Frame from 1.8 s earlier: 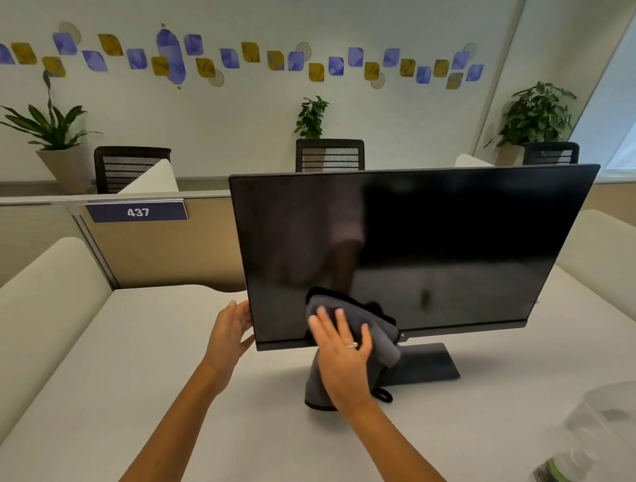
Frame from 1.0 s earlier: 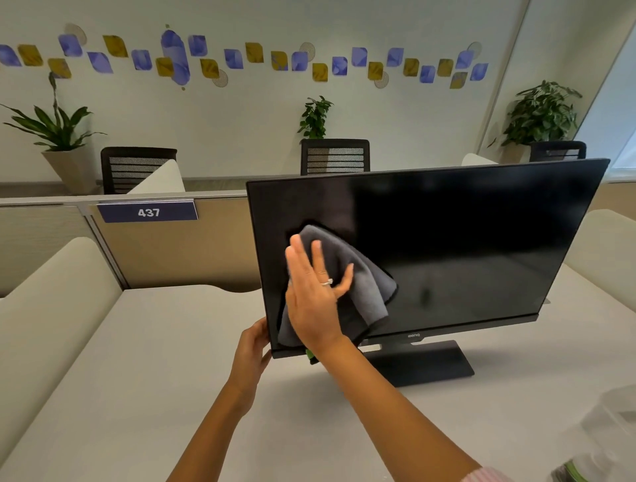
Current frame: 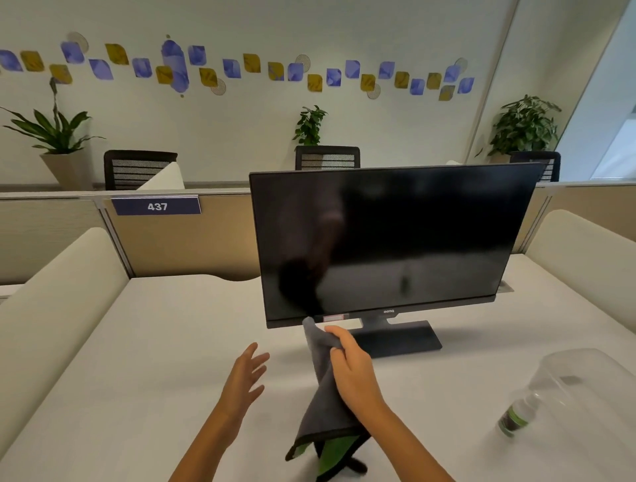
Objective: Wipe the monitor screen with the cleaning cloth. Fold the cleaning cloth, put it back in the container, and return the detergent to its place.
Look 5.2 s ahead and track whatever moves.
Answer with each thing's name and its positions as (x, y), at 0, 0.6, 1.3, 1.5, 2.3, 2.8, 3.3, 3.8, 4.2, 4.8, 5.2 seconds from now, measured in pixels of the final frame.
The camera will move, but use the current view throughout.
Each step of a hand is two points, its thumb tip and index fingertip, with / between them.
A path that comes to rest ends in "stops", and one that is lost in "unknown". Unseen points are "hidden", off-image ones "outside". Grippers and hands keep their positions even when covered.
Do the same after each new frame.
gray cleaning cloth: (328, 403) (468, 459) outside outside outside outside outside outside outside outside (627, 408)
left hand: (249, 350)/(258, 343) (428, 443)/(412, 419) outside/(487, 473) outside/(461, 465) outside outside outside (523, 417)/(505, 394) outside/(610, 399) (631, 441)/(591, 405) (635, 444)/(597, 405)
right hand: (363, 333)/(405, 333) (455, 401)/(438, 378) outside/(529, 442) outside/(538, 472) outside outside outside outside/(550, 451) outside (622, 395)/(608, 385) (599, 393)/(595, 379)

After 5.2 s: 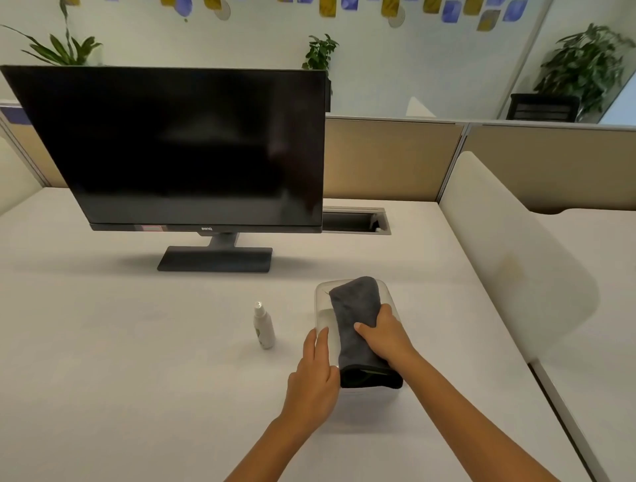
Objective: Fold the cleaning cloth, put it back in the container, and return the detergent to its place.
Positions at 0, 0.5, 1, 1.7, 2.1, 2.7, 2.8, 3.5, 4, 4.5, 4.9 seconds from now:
small white detergent spray bottle: (263, 326) (263, 326) (263, 326) (263, 326) (263, 326) (262, 323) (273, 303) (334, 352) (329, 362) (331, 373) (334, 372)
left hand: (332, 358)/(326, 324) (335, 355)/(322, 320) (335, 355)/(321, 321) (327, 351)/(317, 318) (325, 364)/(311, 334) (322, 367)/(316, 346) (323, 365)/(320, 342) (321, 369)/(317, 345) (322, 369)/(324, 346) (289, 367)/(289, 348) (226, 374)/(238, 352)
right hand: (353, 319)/(371, 311) (331, 323)/(338, 288) (334, 364)/(346, 307) (368, 368)/(346, 305) (323, 318)/(325, 292) (259, 305)/(259, 302) (274, 286)/(275, 283) (333, 332)/(334, 324) (330, 360)/(325, 344) (325, 386)/(326, 330) (326, 383)/(324, 351)

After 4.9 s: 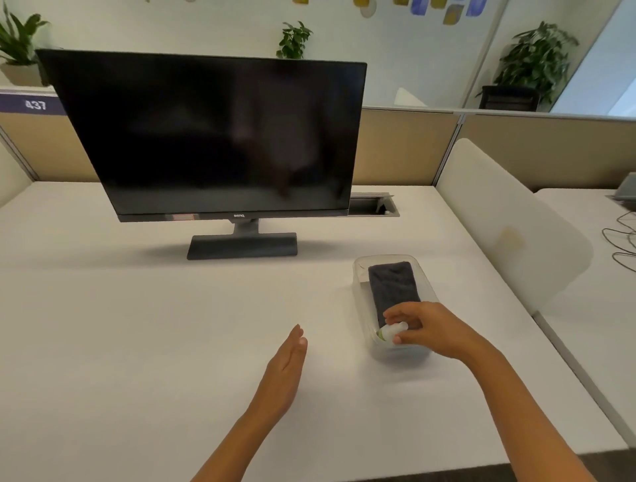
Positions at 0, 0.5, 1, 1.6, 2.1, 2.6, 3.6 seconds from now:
small white detergent spray bottle: (392, 332) (387, 316) (407, 312) (401, 335) (392, 331) (387, 331) (393, 326)
left hand: (304, 339)/(302, 323) (358, 310)/(364, 304) (380, 319)/(377, 308) (382, 315)/(373, 305) (387, 292)/(378, 291) (367, 309)/(367, 300) (359, 304)/(357, 318)
right hand: (390, 340)/(383, 314) (390, 311)/(390, 304) (412, 312)/(408, 303) (406, 333)/(393, 323) (391, 328)/(380, 317) (389, 334)/(382, 317) (401, 308)/(397, 282)

